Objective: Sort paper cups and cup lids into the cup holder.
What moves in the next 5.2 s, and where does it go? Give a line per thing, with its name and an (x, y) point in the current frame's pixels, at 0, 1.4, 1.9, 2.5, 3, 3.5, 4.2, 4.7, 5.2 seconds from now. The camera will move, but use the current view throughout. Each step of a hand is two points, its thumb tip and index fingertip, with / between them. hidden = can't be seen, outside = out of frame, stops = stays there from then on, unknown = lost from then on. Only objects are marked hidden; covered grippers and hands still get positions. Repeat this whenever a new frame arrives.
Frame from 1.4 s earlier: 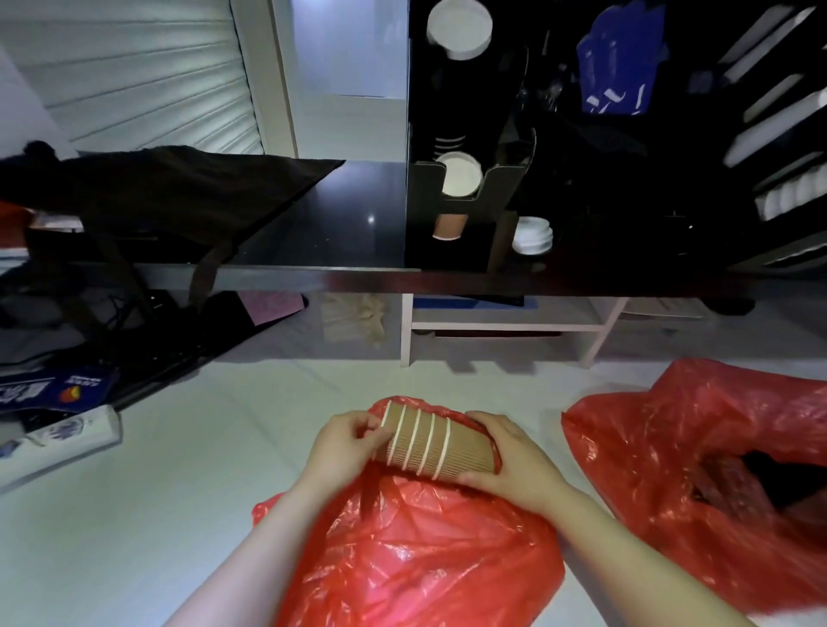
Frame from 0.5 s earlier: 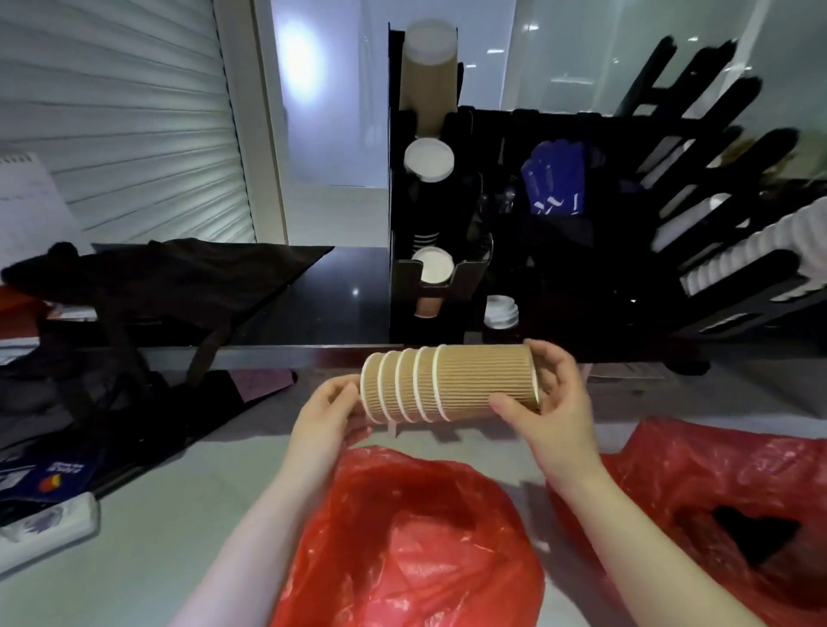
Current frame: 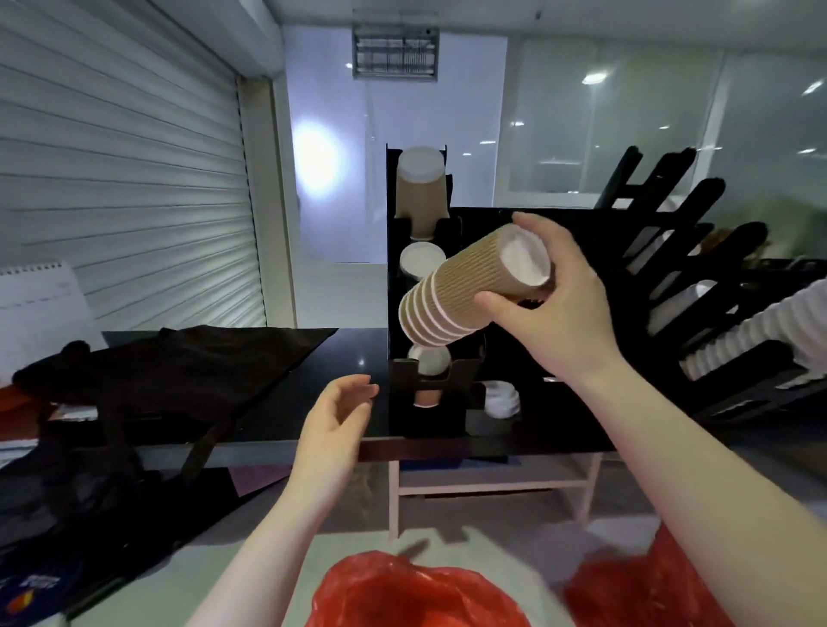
stack of ribbed brown paper cups: (472, 284) (429, 333) stops
red plastic bag: (643, 588) (643, 588) (643, 588) outside outside outside outside outside outside
left hand: (363, 407)/(373, 380) (456, 482)/(470, 449) (571, 575)/(592, 539) outside outside outside/(798, 604) outside/(728, 626) outside outside
right hand: (479, 295)/(513, 216) (537, 457)/(530, 409) (718, 600)/(701, 555) outside outside outside outside unknown

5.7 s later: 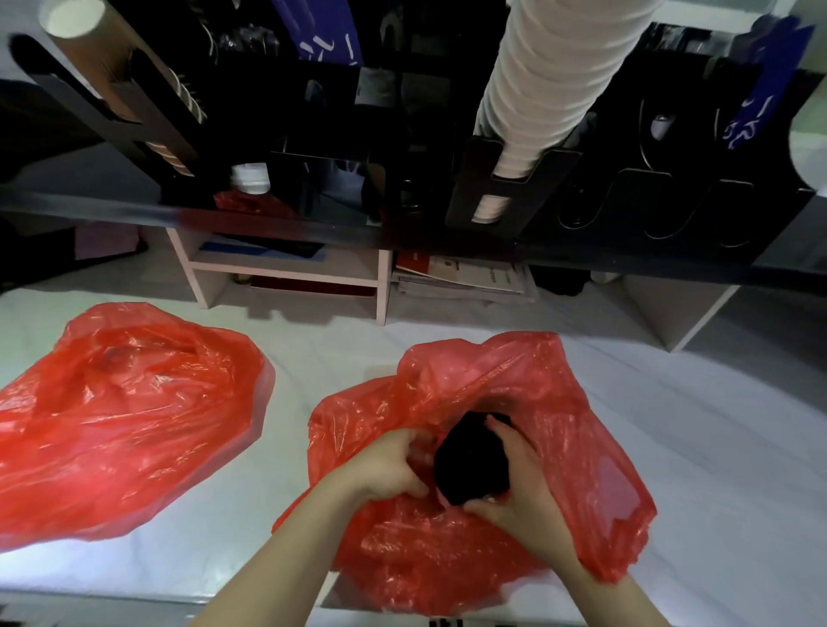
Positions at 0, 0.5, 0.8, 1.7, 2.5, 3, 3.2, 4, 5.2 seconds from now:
red plastic bag: (472, 472) (487, 462) (495, 469) (506, 462) (496, 425) (555, 360) stops
stack of black cup lids: (472, 459) (508, 459) (508, 453) (622, 466) (749, 415) (717, 359) (730, 336) (826, 254) outside
single black cup lid: hidden (524, 416) (524, 416) (524, 416) (543, 412) (589, 376) (602, 337) (761, 307) (806, 156)
left hand: (421, 492)/(432, 438) (452, 467)/(480, 421) (453, 463)/(490, 423) (486, 388)/(504, 361) (556, 415)/(565, 395) (558, 412)/(611, 349) (581, 360)/(634, 312) (756, 261)/(779, 262) (779, 123)/(822, 105)
right hand: (470, 508)/(487, 435) (497, 459)/(544, 411) (477, 473)/(539, 407) (648, 494)/(623, 435) outside/(749, 392) (806, 371)/(699, 334) (815, 347)/(712, 313) outside outside

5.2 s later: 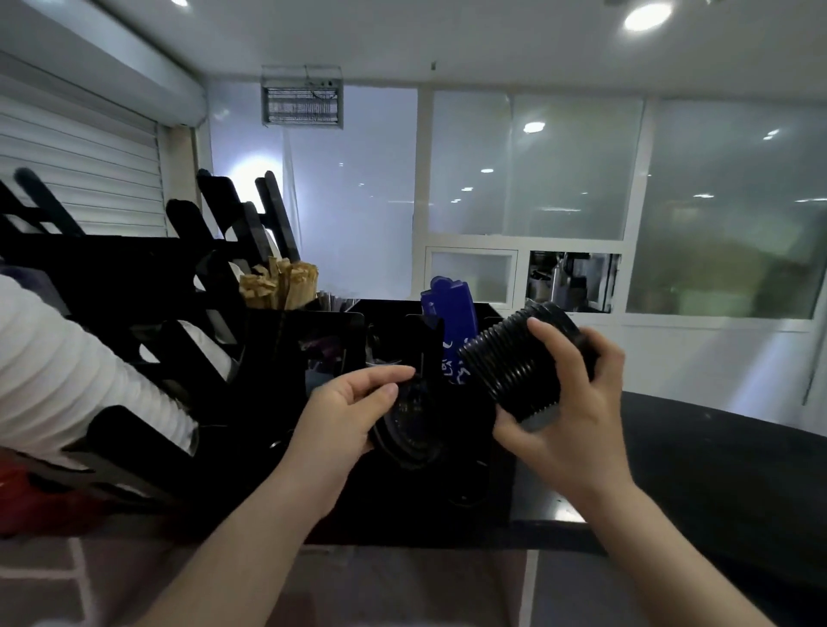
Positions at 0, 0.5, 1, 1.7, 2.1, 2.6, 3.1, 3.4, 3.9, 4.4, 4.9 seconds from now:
stack of black cup lids: (523, 362) (458, 403) (468, 460) stops
single black cup lid: (407, 424) (361, 387) (358, 389) (394, 385) (457, 385) (470, 409) (457, 422) hidden hidden hidden hidden
left hand: (392, 384)/(415, 368) (354, 373)/(372, 359) (354, 376)/(371, 365) (364, 370)/(365, 341) (410, 372)/(407, 349) (337, 427)/(350, 397) outside outside outside outside outside
right hand: (493, 411)/(528, 323) (450, 448)/(427, 366) (451, 473)/(441, 388) (443, 432)/(458, 356) (443, 418)/(459, 344) (446, 425)/(453, 376) outside/(302, 625) outside outside outside outside

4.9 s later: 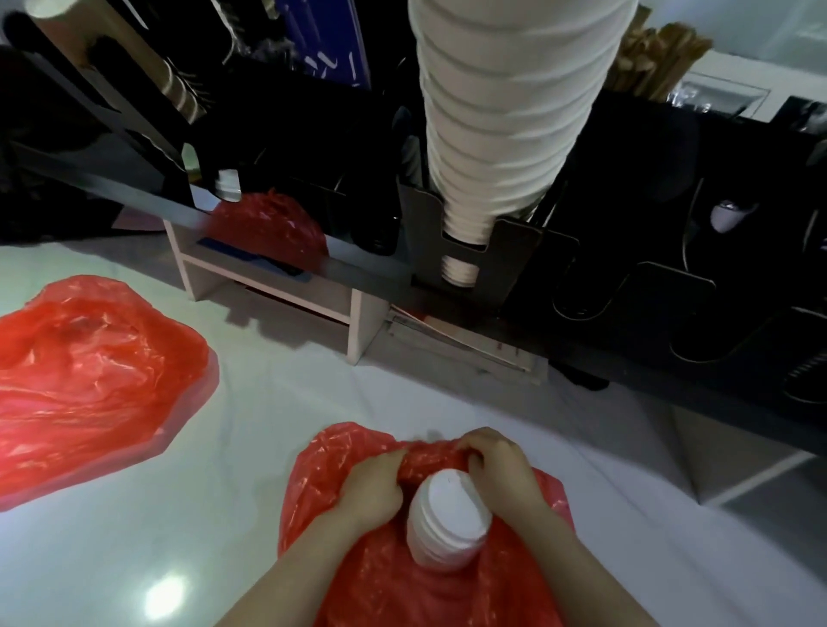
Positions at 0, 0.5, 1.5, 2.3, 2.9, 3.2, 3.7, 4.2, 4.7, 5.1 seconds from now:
red plastic bag: (420, 543) (412, 559) (409, 624) (426, 540) stops
stack of white cup lids: (447, 520) (428, 518) (425, 511) (469, 459) (86, 413) (29, 317) (170, 73) (218, 117) (201, 142) (199, 143)
left hand: (388, 479)/(420, 436) (382, 480)/(393, 468) (394, 513)/(386, 508) (399, 457)/(393, 420) (10, 371)/(75, 350) outside/(38, 260) (82, 193)/(92, 156) (28, 92)/(11, 30) (57, 71)/outside (52, 69)/outside
right hand: (477, 459)/(452, 454) (400, 600)/(433, 508) (404, 579)/(449, 451) (496, 477)/(507, 412) (109, 414)/(102, 354) (42, 321)/(40, 261) (180, 107)/(210, 33) (236, 180)/(230, 101) (218, 176)/(218, 127) (214, 180)/(227, 125)

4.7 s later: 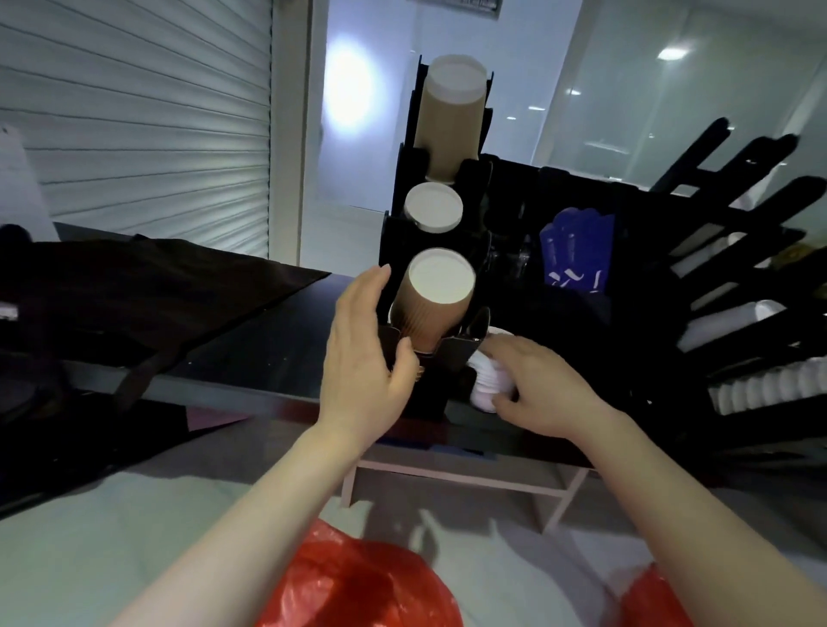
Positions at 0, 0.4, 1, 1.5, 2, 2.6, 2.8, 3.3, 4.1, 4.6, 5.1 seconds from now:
stack of smooth tan paper cups: (451, 107) (451, 107) (451, 107) (449, 125) (455, 127) (459, 100) (477, 90) outside (457, 65) (449, 101) (451, 99)
left hand: (402, 335)/(382, 265) (395, 333)/(385, 265) (412, 150)/(398, 79) (419, 127)/(420, 175) (423, 125)/(416, 175) (429, 97)/(415, 172) (442, 76)/(428, 134) outside (480, 114)/(422, 51) (475, 117)/(422, 58) (423, 107)/(416, 126)
right hand: (496, 393)/(474, 340) (481, 395)/(477, 335) (489, 195)/(503, 149) (472, 149)/(467, 172) (471, 159)/(460, 170) (472, 127)/(457, 154) (491, 114)/(481, 123) (488, 19)/outside (442, 85)/(471, 24) (477, 107)/(449, 109) (480, 147)/(470, 153)

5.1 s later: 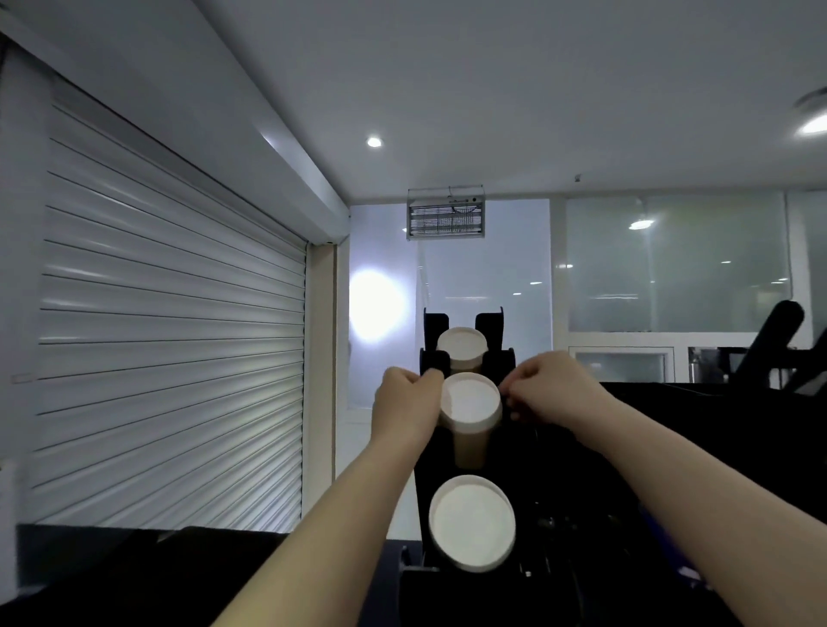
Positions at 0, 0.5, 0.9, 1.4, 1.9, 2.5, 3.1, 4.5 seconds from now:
smooth tan paper cup: (469, 414) (482, 421) (479, 421) (476, 419) (470, 421) (489, 390) (513, 281) (470, 350)
left hand: (434, 366)/(430, 387) (456, 378)/(451, 440) (453, 375)/(447, 432) (444, 377)/(444, 435) (438, 378)/(438, 443) (452, 352)/(438, 422) (440, 396)/(418, 357) (473, 434)/(455, 373)
right hand: (510, 391)/(500, 401) (506, 419)/(503, 429) (498, 425)/(509, 435) (501, 427)/(510, 435) (518, 442)/(525, 436) (483, 429)/(476, 355) (500, 286)/(547, 230) (532, 422)/(525, 364)

